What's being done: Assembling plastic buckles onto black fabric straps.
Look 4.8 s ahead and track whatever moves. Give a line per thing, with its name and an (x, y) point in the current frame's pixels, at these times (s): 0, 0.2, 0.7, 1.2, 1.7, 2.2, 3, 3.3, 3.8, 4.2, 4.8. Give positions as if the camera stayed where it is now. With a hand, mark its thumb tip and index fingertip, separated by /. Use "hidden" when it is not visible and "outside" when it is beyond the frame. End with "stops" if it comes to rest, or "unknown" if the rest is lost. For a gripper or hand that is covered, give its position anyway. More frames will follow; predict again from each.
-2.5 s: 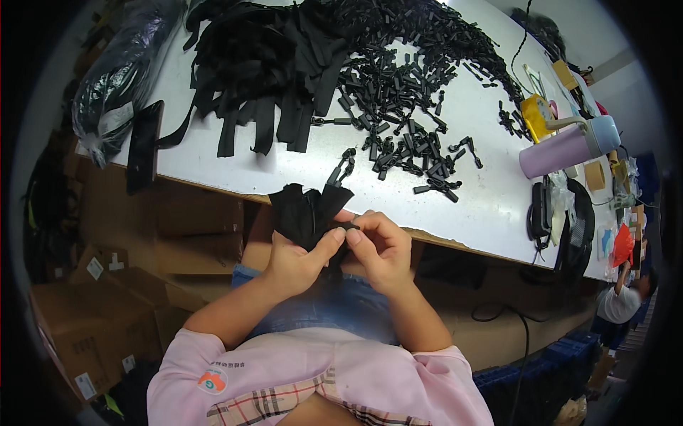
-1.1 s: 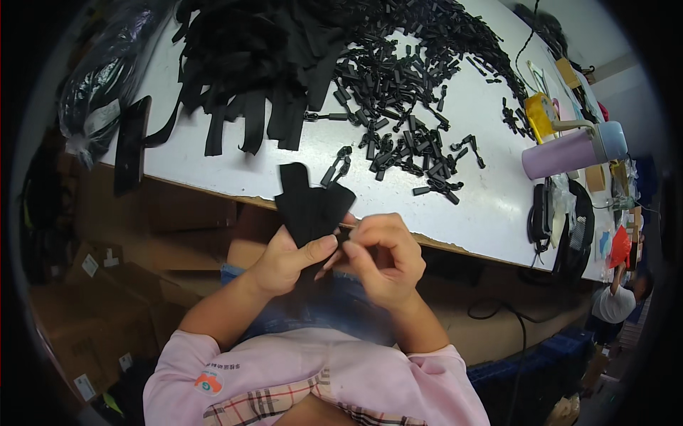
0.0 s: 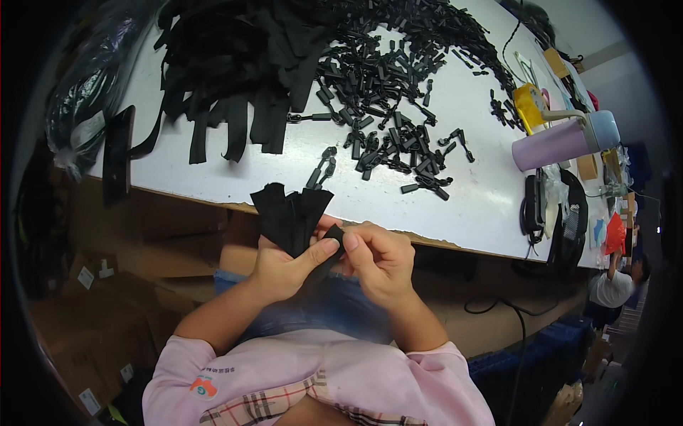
bundle of black fabric straps: (291, 220) (299, 261) (293, 215) (300, 222) (291, 221) (295, 220) (294, 233) (291, 236) (301, 236) (304, 232) (309, 243)
black plastic zipper slider: hidden hidden (405, 168) (345, 211) (346, 213) (343, 216) (338, 221) hidden hidden hidden hidden
left hand: (333, 244)/(333, 219) (331, 248)/(333, 237) (326, 235)/(327, 225) (335, 238)/(334, 224) (329, 235)/(331, 215) (336, 244)/(340, 225) (329, 247)/(333, 226) (334, 256)/(334, 228) (336, 252)/(338, 232) (336, 253)/(341, 241) (337, 255)/(335, 243)
right hand: (347, 237)/(339, 241) (342, 243)/(339, 244) (409, 179)/(411, 175) (351, 237)/(348, 224) (345, 237)/(350, 226) (354, 245)/(355, 243) (344, 244)/(346, 243) (348, 245)/(348, 238) (347, 245)/(347, 226) (345, 248)/(348, 233) (347, 249)/(347, 237)

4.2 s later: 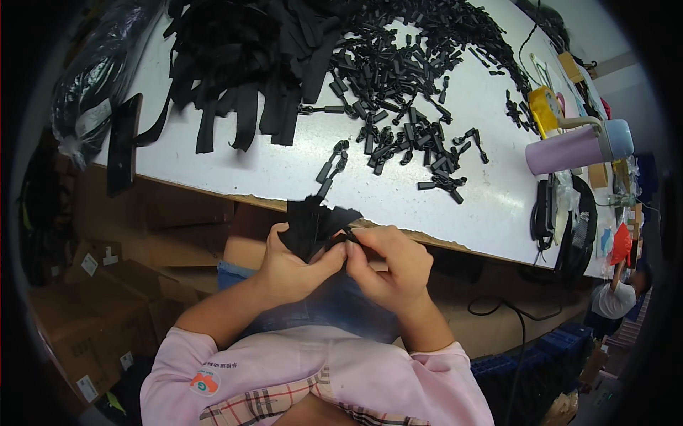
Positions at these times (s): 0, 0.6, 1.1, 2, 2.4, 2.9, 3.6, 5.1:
bundle of black fabric straps: (313, 228) (317, 239) (306, 199) (327, 235) (251, 203) (302, 205) (303, 242) (306, 230)
single black fabric strap: hidden hidden hidden (352, 226) (437, 255) hidden hidden hidden
black plastic zipper slider: hidden hidden hidden hidden hidden hidden (375, 191) (355, 203)
left hand: (344, 250)/(350, 239) (345, 252)/(343, 240) (334, 223)/(335, 221) (349, 260)/(354, 246) (289, 210)/(303, 224) (329, 239)/(334, 233) (352, 253)/(359, 237) (346, 238)/(347, 227)
right hand: (354, 245)/(358, 230) (356, 246)/(357, 235) (340, 253)/(347, 225) (356, 236)/(357, 222) (505, 250)/(497, 249) (361, 228)/(378, 192) (362, 253)/(370, 248) (366, 238)/(367, 229)

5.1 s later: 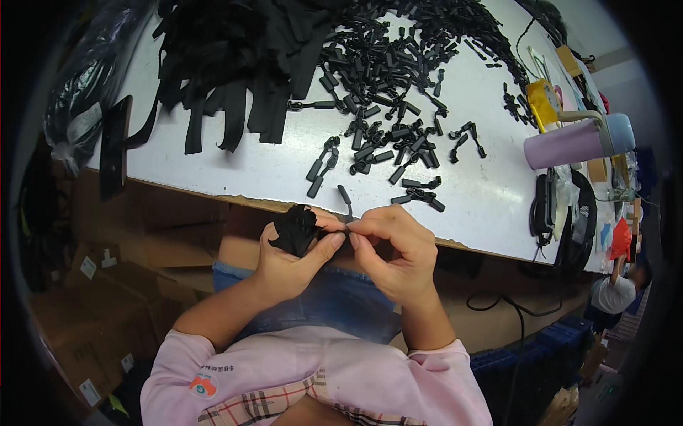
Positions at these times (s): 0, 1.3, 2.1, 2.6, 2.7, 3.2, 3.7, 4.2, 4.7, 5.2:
bundle of black fabric straps: (297, 230) (284, 223) (280, 226) (301, 213) (304, 216) (284, 215) (288, 266) (278, 202) (279, 205) (285, 207)
black plastic zipper slider: (360, 167) (360, 167) (360, 167) (360, 167) (360, 167) (360, 167) (360, 167) (354, 167) (353, 181) (334, 219)
left hand: (339, 238)/(340, 226) (334, 240)/(341, 226) (324, 234)/(323, 228) (325, 255)/(333, 244) (329, 264)/(337, 254) (335, 248)/(326, 242) (333, 253)/(337, 242) (314, 223)/(319, 215) (328, 227)/(323, 215) (333, 232)/(326, 219)
right hand: (359, 238)/(359, 228) (350, 242)/(354, 239) (329, 265)/(335, 256) (328, 239)/(331, 224) (325, 246)/(335, 234) (344, 247)/(355, 238) (342, 248)/(341, 247) (348, 177)/(357, 166) (365, 206)/(368, 192) (355, 230)/(353, 217)

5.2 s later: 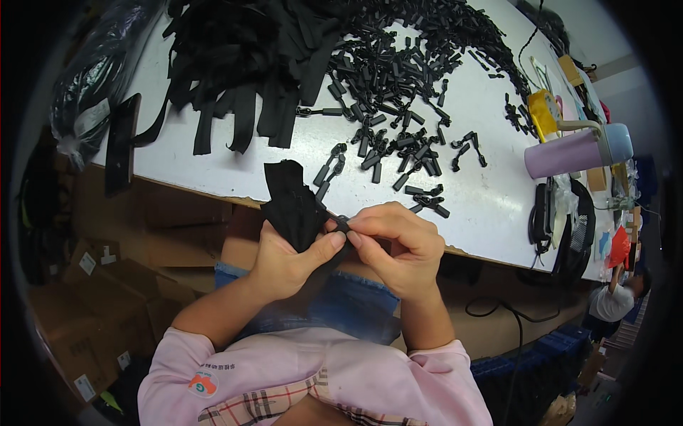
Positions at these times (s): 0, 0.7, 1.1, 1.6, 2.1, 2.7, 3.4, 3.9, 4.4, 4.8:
bundle of black fabric straps: (292, 210) (278, 220) (286, 217) (285, 223) (290, 214) (306, 210) (294, 200) (307, 206) (306, 205) (313, 222)
black plastic zipper slider: (404, 179) (404, 179) (404, 179) (404, 179) (404, 179) (404, 179) (404, 179) (403, 179) (409, 171) (351, 211)
left hand: (338, 236)/(332, 222) (333, 229)/(330, 209) (337, 243)/(341, 224) (335, 237)/(336, 219) (333, 236)/(333, 233) (342, 252)/(343, 236) (329, 221)/(338, 219) (339, 229)/(341, 223) (339, 231)/(341, 223) (351, 242)/(348, 235)
right hand: (360, 233)/(358, 221) (344, 235)/(351, 223) (353, 239)/(356, 236) (347, 239)/(347, 236) (340, 241)/(346, 234) (341, 248)/(348, 236) (413, 172)/(427, 164) (431, 171)/(433, 169) (435, 179)/(437, 173) (368, 238)/(366, 225)

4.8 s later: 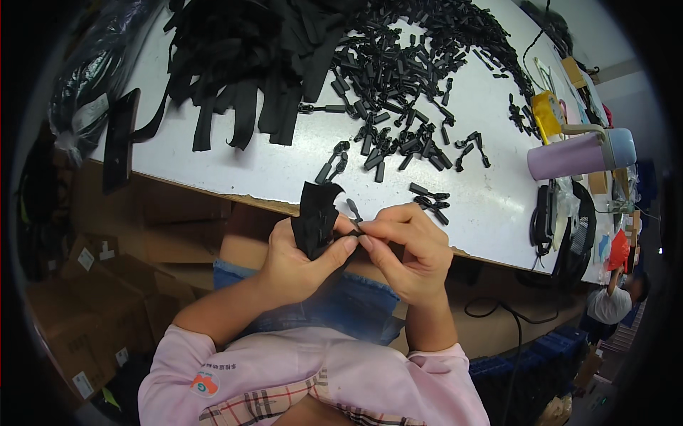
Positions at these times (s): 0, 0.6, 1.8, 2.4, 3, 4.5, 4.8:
bundle of black fabric straps: (315, 222) (301, 225) (304, 218) (308, 196) (300, 209) (305, 204) (310, 203)
black plastic zipper slider: (439, 215) (439, 215) (439, 215) (439, 215) (439, 215) (429, 213) (386, 209)
left hand: (353, 242)/(350, 235) (345, 240)/(347, 214) (346, 244)/(350, 221) (320, 215)/(337, 221) (338, 245)/(341, 221) (334, 236)/(338, 229) (346, 240)/(348, 231)
right hand: (370, 238)/(368, 226) (353, 240)/(360, 230) (353, 241)/(349, 236) (330, 251)/(342, 238) (350, 248)/(354, 245) (421, 208)/(427, 201) (403, 229)/(403, 214)

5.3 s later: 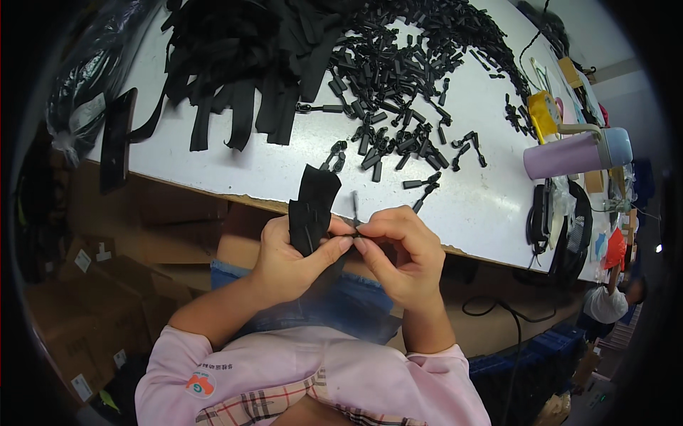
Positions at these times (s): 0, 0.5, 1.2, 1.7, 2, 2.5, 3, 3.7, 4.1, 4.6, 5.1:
bundle of black fabric straps: (312, 214) (297, 216) (302, 210) (311, 220) (310, 228) (304, 223) (299, 198) (302, 216) (322, 275) (337, 304) (343, 309)
left hand: (344, 241)/(343, 231) (342, 235)/(339, 214) (341, 241)/(348, 224) (341, 243)/(347, 223) (345, 245)/(350, 227) (334, 236)/(333, 232) (325, 220)/(331, 226) (340, 252)/(342, 231) (351, 274)/(358, 253) (347, 285)/(364, 265) (347, 267)/(365, 263)
right hand: (363, 240)/(361, 228) (355, 238)/(360, 228) (352, 239)/(358, 234) (352, 245)/(350, 242) (355, 243)/(349, 242) (343, 257)/(353, 252) (317, 280)/(315, 260) (352, 250)/(351, 249) (363, 259)/(366, 263) (367, 262)/(374, 270) (364, 254)/(361, 258)

